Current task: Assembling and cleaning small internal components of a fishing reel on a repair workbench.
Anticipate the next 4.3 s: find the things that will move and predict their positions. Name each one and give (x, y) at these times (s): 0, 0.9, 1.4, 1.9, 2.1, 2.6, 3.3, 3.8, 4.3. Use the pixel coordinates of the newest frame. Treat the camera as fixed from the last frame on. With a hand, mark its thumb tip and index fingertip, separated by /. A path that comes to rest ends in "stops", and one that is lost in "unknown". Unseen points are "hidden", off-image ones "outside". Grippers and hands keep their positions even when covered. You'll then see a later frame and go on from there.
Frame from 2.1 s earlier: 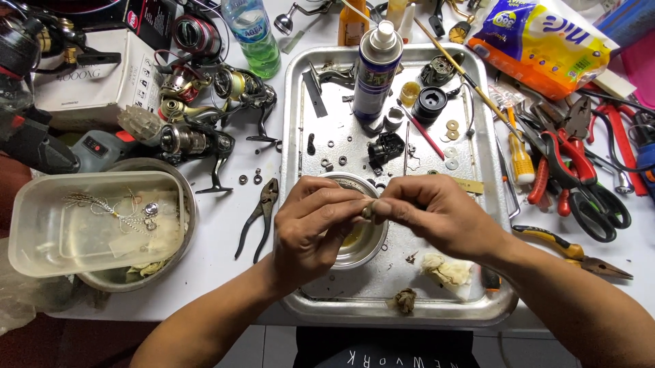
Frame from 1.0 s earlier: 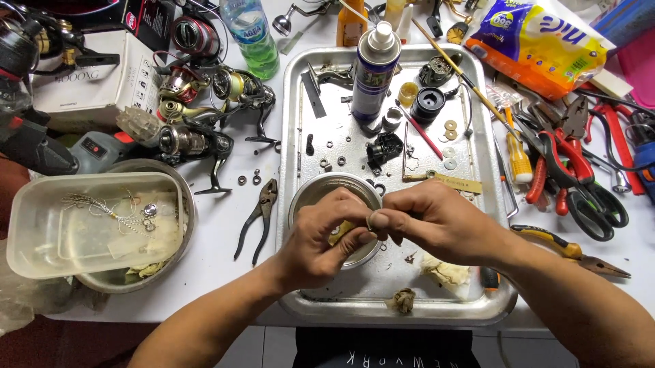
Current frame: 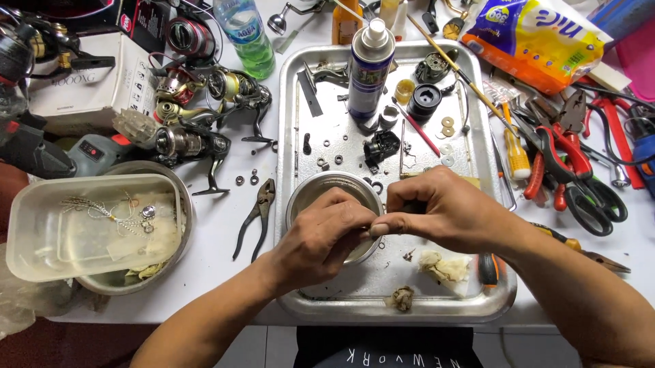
small strip of sandpaper: hidden hidden hidden (359, 217) (363, 221) (365, 221) (370, 230) (383, 212) (375, 239)
left hand: (372, 230)/(384, 224) (372, 232)/(385, 229) (367, 231)/(379, 226) (364, 223)/(374, 224) (366, 226)/(378, 220) (366, 225)/(375, 221) (367, 232)/(379, 228) (360, 223)/(375, 228) (366, 233)/(376, 240)
right hand: (374, 230)/(400, 234) (376, 229)/(403, 233) (378, 222)/(399, 229) (363, 214)/(376, 232) (367, 217)/(390, 229) (366, 217)/(388, 232) (369, 230)/(392, 237) (389, 202)/(395, 214) (374, 241)/(380, 234)

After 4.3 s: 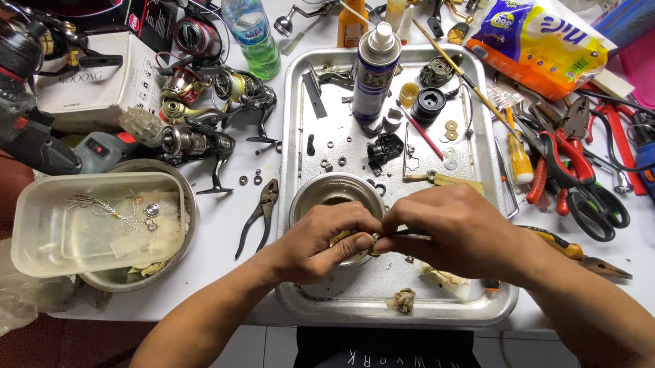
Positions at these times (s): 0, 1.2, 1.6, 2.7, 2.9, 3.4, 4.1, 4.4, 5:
small round metal reel part: (372, 241) (374, 237) (371, 235) (366, 218) (363, 211) (350, 201) (356, 216) (357, 218) (359, 222)
small strip of sandpaper: (380, 239) hidden (387, 219) (363, 206) (369, 200) (374, 206) (364, 220) (364, 226) (371, 218)
left hand: (371, 234)/(380, 241) (367, 231)/(369, 247) (362, 227)/(363, 247) (366, 222)/(360, 210) (363, 216)/(360, 205) (343, 198)/(344, 196) (357, 218)/(358, 214) (366, 226)/(365, 224) (358, 223)/(358, 218)
right hand: (379, 241)/(385, 235) (377, 237)/(385, 232) (393, 211)/(392, 212) (375, 211)/(370, 224) (378, 205)/(372, 221) (387, 201)/(373, 222) (371, 215)/(371, 241) (368, 221)/(377, 246) (375, 210)/(375, 239)

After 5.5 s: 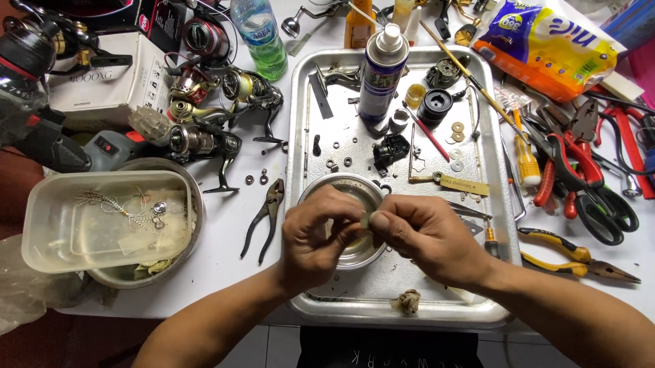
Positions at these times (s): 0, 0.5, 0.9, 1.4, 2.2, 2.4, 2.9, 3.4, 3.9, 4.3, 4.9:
small strip of sandpaper: (366, 221) (367, 225) (369, 227) (372, 223) (367, 209) (372, 202) (360, 238) (363, 248) (363, 249) (361, 246) (378, 223)
left hand: (364, 223)/(366, 221) (367, 229)/(366, 227) (369, 229)/(368, 230) (368, 227)/(367, 225) (371, 227)/(369, 220) (372, 228)/(370, 218) (373, 234)/(379, 229) (377, 246)/(378, 237) (376, 246)/(375, 241) (376, 243)/(378, 240) (362, 228)/(365, 222)
right hand: (374, 216)/(379, 244) (368, 218)/(380, 254) (370, 219)/(379, 255) (375, 214)/(382, 254) (378, 211)/(386, 254) (393, 203)/(399, 247) (377, 236)/(389, 261) (376, 240)/(379, 265) (379, 242)/(376, 265) (374, 244)/(373, 265) (386, 216)/(370, 243)

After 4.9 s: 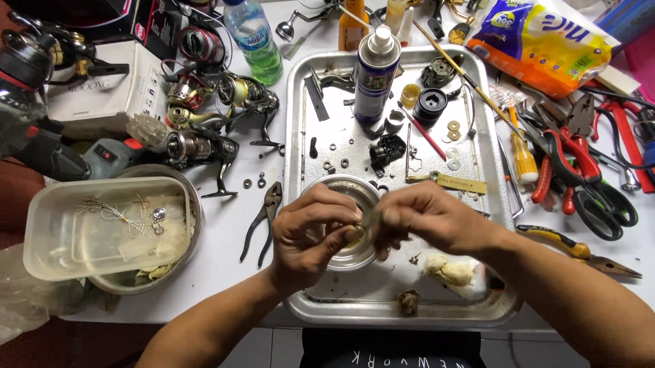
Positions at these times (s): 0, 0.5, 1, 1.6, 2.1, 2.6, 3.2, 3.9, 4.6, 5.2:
small strip of sandpaper: (372, 223) (363, 223) (370, 223) (354, 224) (350, 230) (347, 227) (366, 188) (351, 226) (351, 234) (351, 236)
left hand: (357, 228)/(360, 222) (363, 226)/(365, 219) (364, 236)/(370, 224) (368, 231)/(373, 227) (364, 232)/(371, 230) (367, 227)/(374, 228) (358, 218)/(364, 214) (367, 233)/(373, 230) (368, 234)/(375, 231) (362, 236)/(371, 229)
right hand: (381, 216)/(366, 243) (371, 237)/(355, 218) (388, 231)/(362, 218) (371, 230)/(381, 241) (367, 233)/(371, 246) (365, 224)/(370, 239) (388, 196)/(387, 230) (368, 229)/(386, 264) (367, 231)/(386, 255) (363, 230)/(371, 253)

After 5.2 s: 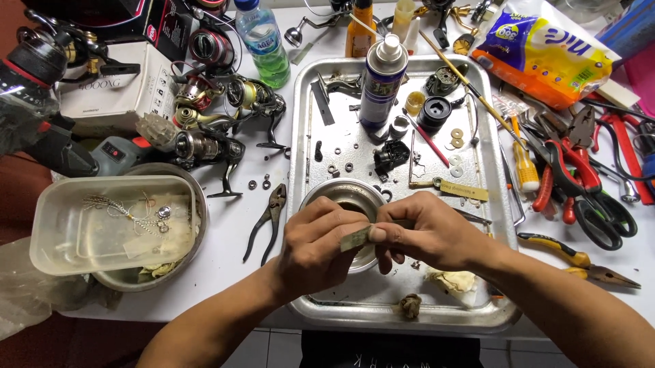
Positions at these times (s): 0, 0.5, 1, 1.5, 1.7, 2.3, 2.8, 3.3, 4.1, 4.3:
small strip of sandpaper: (356, 238) (384, 216) (381, 214) (358, 225) (358, 231) (356, 232) (357, 231) (385, 206) (376, 232) (371, 236)
left hand: (369, 238)/(377, 232) (366, 232)/(373, 228) (365, 231)/(366, 219) (368, 230)/(378, 230) (364, 234)/(370, 230) (369, 234)/(370, 232) (366, 233)/(370, 232) (368, 231)/(369, 226) (372, 236)/(372, 232) (369, 238)/(376, 233)
right hand: (368, 232)/(375, 256) (389, 206)/(386, 233) (406, 217)/(403, 219) (378, 232)/(391, 234) (380, 235)/(382, 224) (378, 235)/(389, 236) (379, 234)/(389, 232) (403, 211)/(402, 214) (392, 235)/(399, 246) (380, 239)/(394, 246)

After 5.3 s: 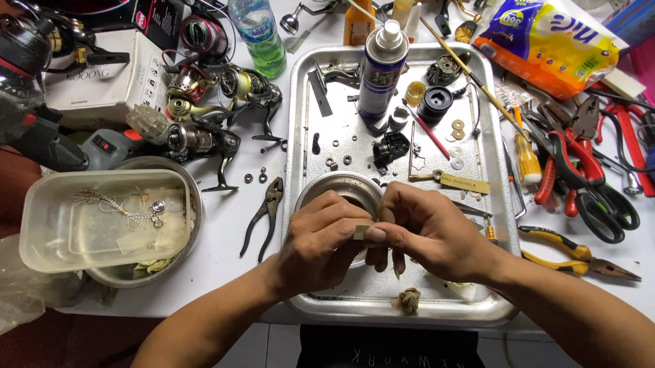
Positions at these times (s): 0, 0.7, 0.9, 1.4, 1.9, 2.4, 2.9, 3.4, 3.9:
small round metal reel part: hidden (366, 225) (366, 232) (365, 244) (373, 235) (370, 229) (368, 225) hidden hidden
small strip of sandpaper: (362, 232) hidden hidden hidden (379, 231) (369, 236) (373, 223) (366, 220) (368, 225)
left hand: (368, 236)/(378, 232) (360, 229)/(363, 220) (361, 234)/(364, 225) (363, 245)/(365, 235) (371, 233)/(371, 223) (369, 233)/(377, 229) (361, 225)/(366, 218) (373, 231)/(373, 221) (372, 221)/(375, 223)
right hand: (372, 231)/(394, 233) (405, 232)/(402, 226) (417, 256)/(405, 239) (399, 253)/(400, 248) (386, 235)/(399, 236) (375, 237)/(389, 228) (381, 226)/(385, 224) (372, 223)/(386, 222) (374, 220)/(376, 218)

